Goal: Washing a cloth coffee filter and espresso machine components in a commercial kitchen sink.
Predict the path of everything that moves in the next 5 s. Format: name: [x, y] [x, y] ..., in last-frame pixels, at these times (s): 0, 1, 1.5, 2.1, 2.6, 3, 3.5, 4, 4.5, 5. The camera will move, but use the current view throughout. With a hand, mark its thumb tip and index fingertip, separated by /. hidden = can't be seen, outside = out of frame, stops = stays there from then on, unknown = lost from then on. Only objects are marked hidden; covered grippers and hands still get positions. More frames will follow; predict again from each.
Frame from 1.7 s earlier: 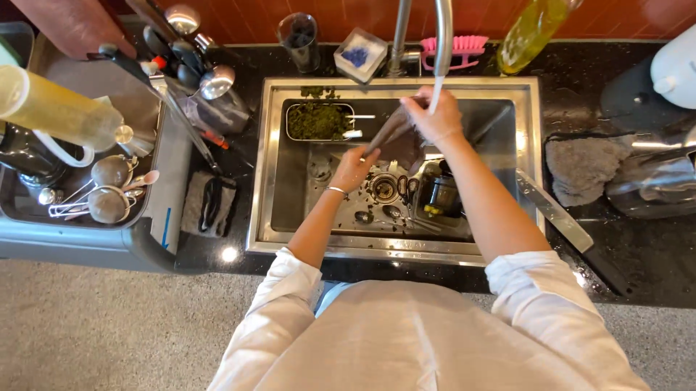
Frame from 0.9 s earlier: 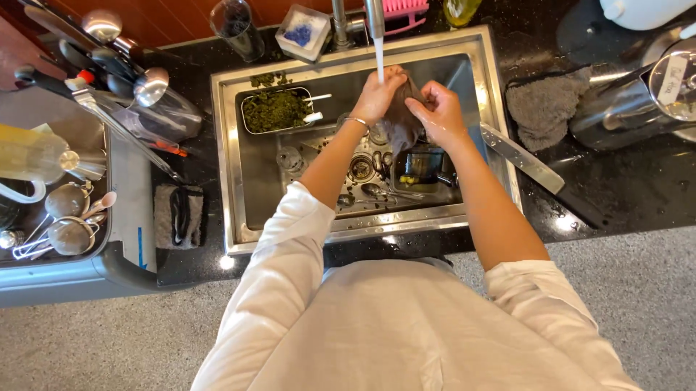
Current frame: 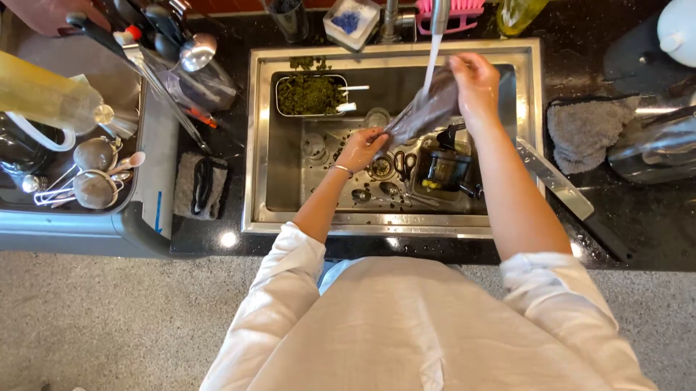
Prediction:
brown cloth coffee filter: [424, 111] [454, 97] [397, 115] [390, 125] [442, 110] [432, 107] [404, 107] [405, 88] [410, 108] [451, 99]
left hand: [385, 137]/[384, 131] [406, 135]/[404, 127] [336, 120]/[338, 123] [390, 82]/[392, 89] [441, 89]/[436, 102] [425, 75]/[425, 82] [409, 102]/[393, 104] [398, 63]/[394, 68] [444, 70]/[441, 75] [407, 118]/[395, 115]
right hand: [452, 60]/[449, 59] [510, 39]/[507, 37] [465, 69]/[464, 70] [393, 104]/[391, 109] [474, 75]/[458, 76] [461, 78]/[449, 80] [406, 62]/[402, 83] [417, 78]/[413, 82] [437, 88]/[439, 84] [496, 42]/[503, 56]

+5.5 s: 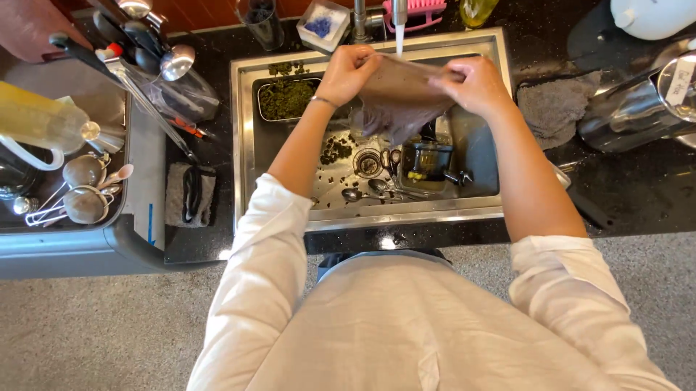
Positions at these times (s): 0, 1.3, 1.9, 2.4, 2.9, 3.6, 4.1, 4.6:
brown cloth coffee filter: [402, 96] [372, 99] [377, 111] [388, 82] [364, 103] [396, 87] [377, 133] [376, 143]
left hand: [380, 58]/[371, 69] [340, 85]/[345, 83] [381, 66]/[389, 71] [382, 37]/[391, 35] [370, 86]/[360, 54] [389, 65]/[393, 29] [326, 112]/[289, 83] [340, 160]/[339, 161]
right hand: [432, 83]/[443, 85] [398, 55]/[395, 65] [410, 77]/[407, 74] [397, 114]/[398, 107] [379, 86]/[368, 79] [397, 110]/[401, 101] [410, 102]/[412, 116] [406, 127]/[400, 120]

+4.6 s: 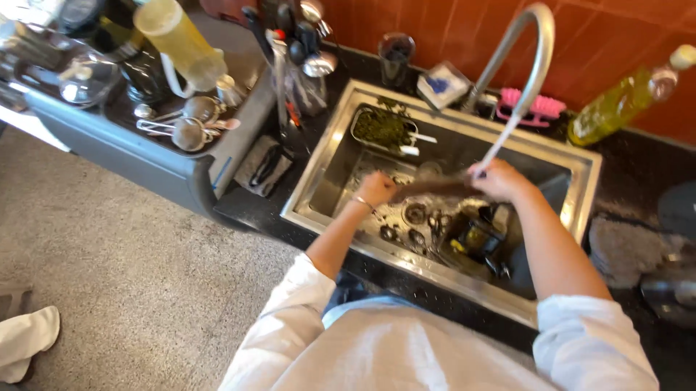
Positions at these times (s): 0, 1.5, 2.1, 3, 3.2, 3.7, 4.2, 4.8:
brown cloth coffee filter: [435, 189] [472, 159] [510, 162] [444, 147] [490, 147] [544, 176] [492, 171] [505, 155]
left hand: [396, 189]/[394, 189] [478, 116]/[479, 114] [482, 118]/[481, 116] [406, 111]/[418, 114] [452, 101]/[467, 109] [499, 158]/[499, 155] [513, 143]/[516, 145] [486, 151]/[485, 149]
right hand: [469, 187]/[466, 178] [485, 175]/[504, 171] [558, 173]/[564, 170] [497, 144]/[495, 147] [557, 131]/[544, 134] [633, 156]/[610, 154] [508, 161]/[507, 157] [548, 127]/[550, 122]

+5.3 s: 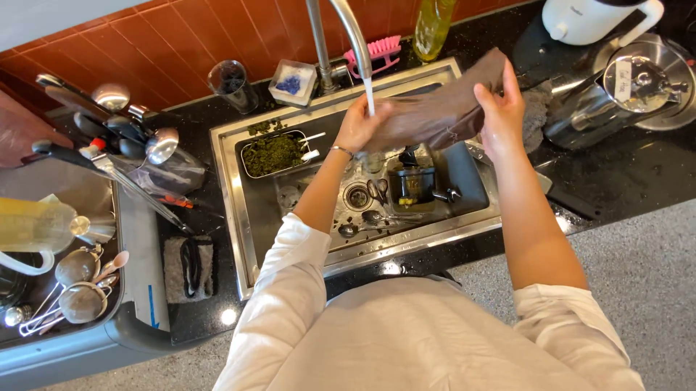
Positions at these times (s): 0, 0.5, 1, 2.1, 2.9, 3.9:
brown cloth coffee filter: [437, 112] [383, 135] [366, 158] [413, 153] [413, 147] [359, 141]
left hand: [380, 101]/[381, 101] [332, 118]/[333, 121] [327, 162]/[347, 158] [433, 164]/[423, 137] [404, 130]/[389, 130] [361, 147]/[343, 141]
right hand: [480, 86]/[495, 60] [437, 114]/[435, 100] [380, 121]/[378, 83] [417, 147]/[414, 131] [429, 128]/[422, 132] [373, 142]/[370, 133]

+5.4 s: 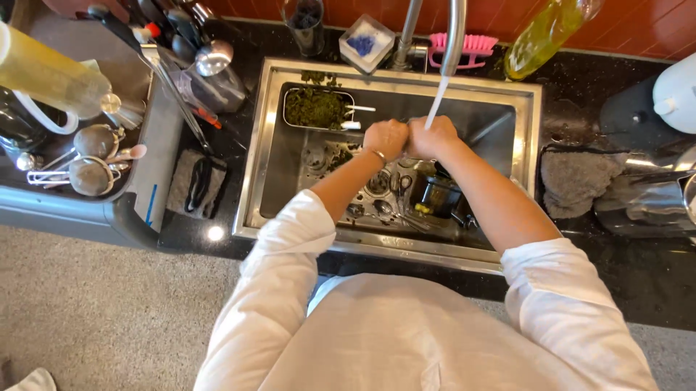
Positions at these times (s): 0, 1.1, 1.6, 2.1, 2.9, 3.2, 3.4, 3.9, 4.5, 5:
brown cloth coffee filter: [408, 141] hidden [428, 133] [405, 150] [427, 140] [443, 139] [458, 131] [423, 130] [406, 134] [423, 134]
left hand: [396, 139]/[396, 139] [414, 116]/[403, 101] [438, 103]/[433, 115] [411, 128]/[407, 126] [414, 145]/[406, 129] [423, 118]/[423, 117] [454, 114]/[454, 114] [394, 127]/[388, 121] [407, 120]/[403, 115] [425, 103]/[430, 100]
right hand: [403, 148]/[414, 144] [412, 99]/[403, 114] [449, 111]/[429, 103] [422, 128]/[413, 127] [407, 115]/[409, 117] [471, 123]/[472, 144] [467, 129]/[487, 108] [448, 118]/[454, 119] [415, 145]/[413, 146] [438, 140]/[425, 139]

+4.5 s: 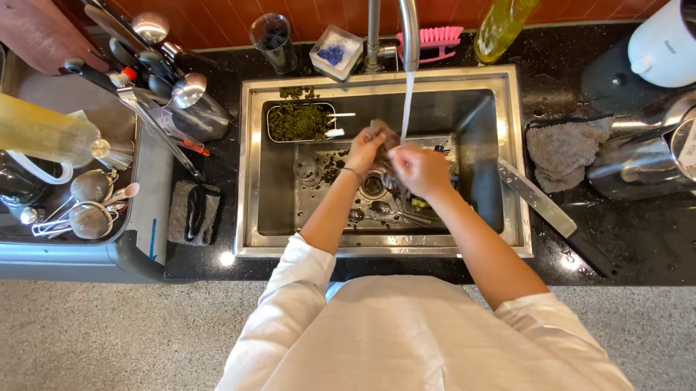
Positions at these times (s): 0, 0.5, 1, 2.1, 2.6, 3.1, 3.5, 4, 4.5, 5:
brown cloth coffee filter: [385, 146] [402, 143] [395, 159] [403, 151] [418, 163] [404, 194] [384, 183] [388, 175] [446, 166] [410, 175]
left hand: [384, 133]/[381, 128] [398, 114]/[403, 110] [385, 143]/[376, 132] [381, 75]/[388, 73] [371, 30]/[398, 19] [386, 191]/[419, 170] [380, 186]/[372, 180] [379, 185]/[379, 178] [439, 173]/[439, 156] [399, 170]/[398, 160]
right hand: [393, 156]/[392, 157] [417, 147]/[405, 147] [401, 142]/[391, 141] [400, 138]/[397, 143] [414, 159]/[410, 162] [395, 202]/[402, 200] [393, 182]/[396, 180] [386, 190]/[391, 166] [441, 179]/[439, 171] [424, 171]/[426, 159]

